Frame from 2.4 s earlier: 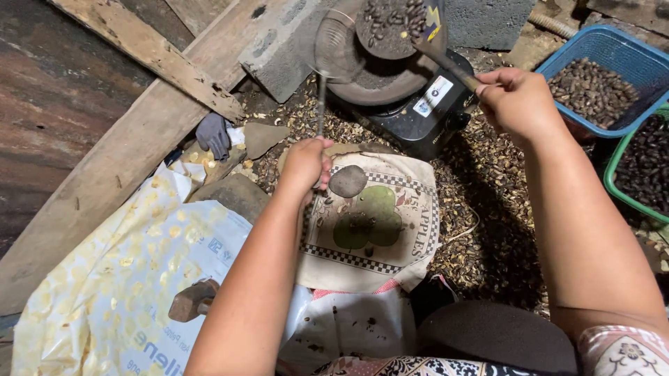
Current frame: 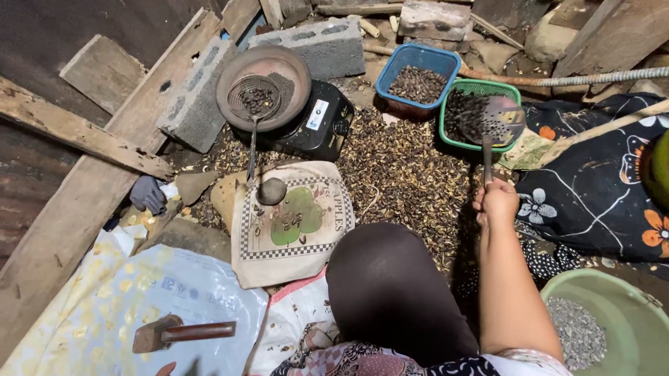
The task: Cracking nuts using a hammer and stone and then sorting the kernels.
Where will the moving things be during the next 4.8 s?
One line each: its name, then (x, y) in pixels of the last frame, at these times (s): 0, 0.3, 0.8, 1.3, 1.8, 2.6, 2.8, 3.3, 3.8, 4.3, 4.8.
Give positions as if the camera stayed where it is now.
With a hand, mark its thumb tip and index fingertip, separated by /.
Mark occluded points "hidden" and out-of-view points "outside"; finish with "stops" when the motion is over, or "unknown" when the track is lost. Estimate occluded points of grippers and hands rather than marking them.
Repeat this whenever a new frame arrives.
wire spider strainer: (255, 115) (255, 115) (255, 115) (233, 118) (209, 89) (196, 78) (197, 74) (202, 75) (238, 87) (234, 99) (238, 93)
perforated metal skimmer: (490, 134) (486, 133) (485, 124) (360, 86) (268, 52) (243, 61) (237, 61) (261, 58) (442, 69) (409, 106) (409, 106)
right hand: (489, 180)/(486, 178) (489, 182)/(489, 179) (496, 180)/(495, 175) (414, 145)/(407, 138) (308, 95)/(308, 91) (289, 102)/(287, 94) (285, 100)/(283, 91) (294, 96)/(294, 89) (417, 132)/(424, 127) (307, 133)/(310, 133) (283, 124)/(280, 116)

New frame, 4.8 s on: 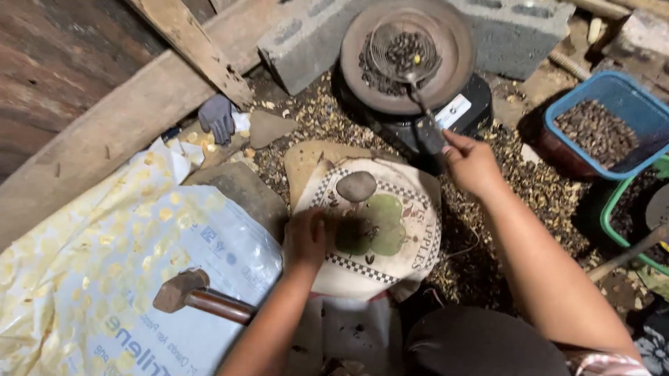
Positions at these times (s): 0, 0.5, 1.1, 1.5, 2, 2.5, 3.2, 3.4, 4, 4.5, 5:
wire spider strainer: (411, 77) (409, 86) (421, 93) (421, 93) (412, 83) (409, 87) (402, 79) stops
round gray stone: (356, 186) (356, 186) (421, 154) (405, 188) (367, 232) (367, 232) (367, 232) (367, 232) (367, 232) (378, 208) (364, 202)
apple-print cloth: (368, 227) (370, 229) (402, 228) (374, 216) (360, 221) stops
small handful of nuts: hidden hidden hidden hidden hidden hidden hidden hidden (332, 192) (333, 201) (335, 211)
left hand: (320, 223)/(318, 211) (309, 229)/(287, 212) (390, 222)/(398, 209) (333, 212)/(329, 185) (339, 219)/(332, 199) (341, 220)/(333, 204) (344, 239)/(337, 259) (345, 210)/(347, 226) (340, 184)/(347, 182) (338, 221)/(335, 208) (349, 215)/(343, 208)
right hand: (445, 148)/(444, 134) (433, 150)/(435, 128) (408, 174)/(419, 129) (400, 210)/(408, 164) (457, 138)/(479, 116) (478, 141)/(476, 127) (400, 72)/(410, 48) (407, 76)/(410, 61) (355, 215)/(347, 199) (373, 218)/(369, 201) (363, 215)/(365, 189)

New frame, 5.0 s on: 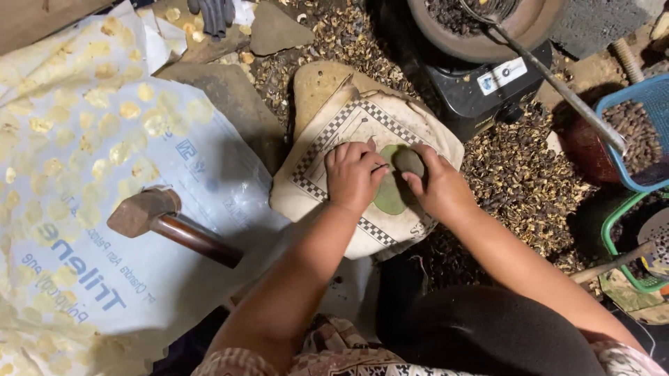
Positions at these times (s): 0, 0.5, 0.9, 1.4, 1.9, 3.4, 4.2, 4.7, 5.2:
round gray stone: (409, 163) (408, 153) (392, 163) (390, 152) (386, 157) (362, 165) (359, 169) (351, 157) (357, 153)
small handful of nuts: (380, 166) (361, 158) (372, 161) (365, 182) stops
left hand: (384, 172)/(380, 163) (361, 165)/(362, 153) (370, 170)/(368, 157) (347, 169)/(350, 154) (362, 169)/(361, 141) (344, 172)/(340, 162) (335, 171)/(333, 162) stops
right hand: (405, 178)/(416, 148) (404, 159)/(413, 136) (389, 181)/(393, 150) (387, 159)/(395, 134) (385, 177)/(391, 146) (365, 184)/(362, 157) (363, 180)/(369, 157) (354, 172)/(351, 142) (363, 168)/(366, 145)

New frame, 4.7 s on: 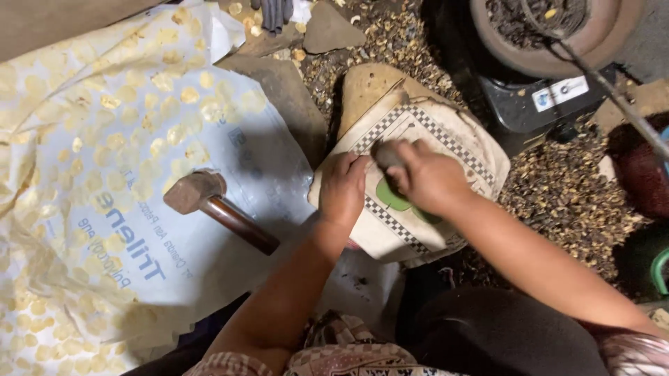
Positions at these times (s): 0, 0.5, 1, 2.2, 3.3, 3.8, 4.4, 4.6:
round gray stone: (388, 156) (394, 153) (386, 161) (386, 147) (406, 132) stops
left hand: (366, 171)/(368, 157) (367, 168)/(366, 159) (362, 170)/(365, 163) (374, 181)/(354, 147) (366, 183)/(354, 153) (367, 181)/(358, 156) (380, 246)/(393, 229) (365, 225)/(371, 209)
right hand: (390, 171)/(390, 142) (398, 167)/(403, 146) (391, 177)/(388, 149) (386, 158)/(400, 134) (399, 184)/(394, 174) (423, 199)/(429, 196) (410, 165)/(417, 171) (416, 158)/(413, 161)

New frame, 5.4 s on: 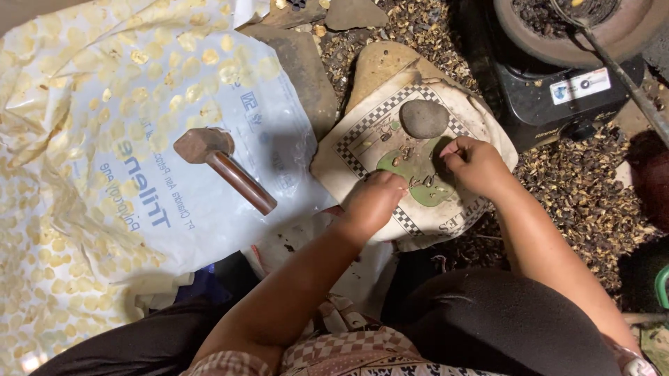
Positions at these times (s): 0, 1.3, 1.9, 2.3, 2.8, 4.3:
short metal hammer: (223, 165) (223, 165) (228, 152) (217, 46) (232, 85) (234, 129)
small handful of nuts: hidden (137, 151) (207, 137) hidden hidden hidden
left hand: (400, 192)/(399, 188) (137, 126)/(165, 120) (205, 137)/(207, 128) (242, 98)/(241, 96) (176, 136)/(168, 123) (171, 145)/(168, 137)
right hand: (446, 161)/(444, 159) (405, 270)/(407, 258) (233, 165)/(255, 155) (227, 81)/(244, 101) (230, 94)/(257, 93) (242, 134)/(262, 123)

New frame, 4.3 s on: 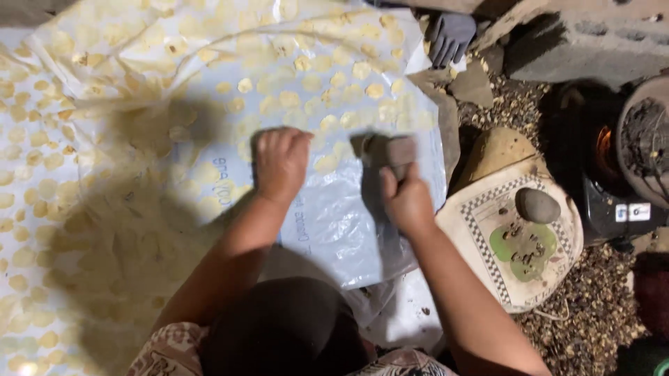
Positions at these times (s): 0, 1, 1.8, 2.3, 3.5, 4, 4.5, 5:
short metal hammer: (396, 162) (389, 158) (365, 171) (416, 175) (326, 179) (341, 165) (346, 188) (346, 188)
left hand: (308, 144)/(312, 135) (301, 143)/(296, 136) (290, 148)/(289, 137) (321, 172)/(321, 166) (296, 169)/(296, 142) (285, 155)/(283, 132) (285, 166)/(284, 141) (242, 254)/(280, 239)
right hand: (391, 166)/(410, 163) (379, 168)/(400, 164) (359, 188)/(381, 182) (393, 195)/(392, 198) (335, 193)/(346, 173) (345, 180)/(367, 167) (529, 271)/(533, 247) outside

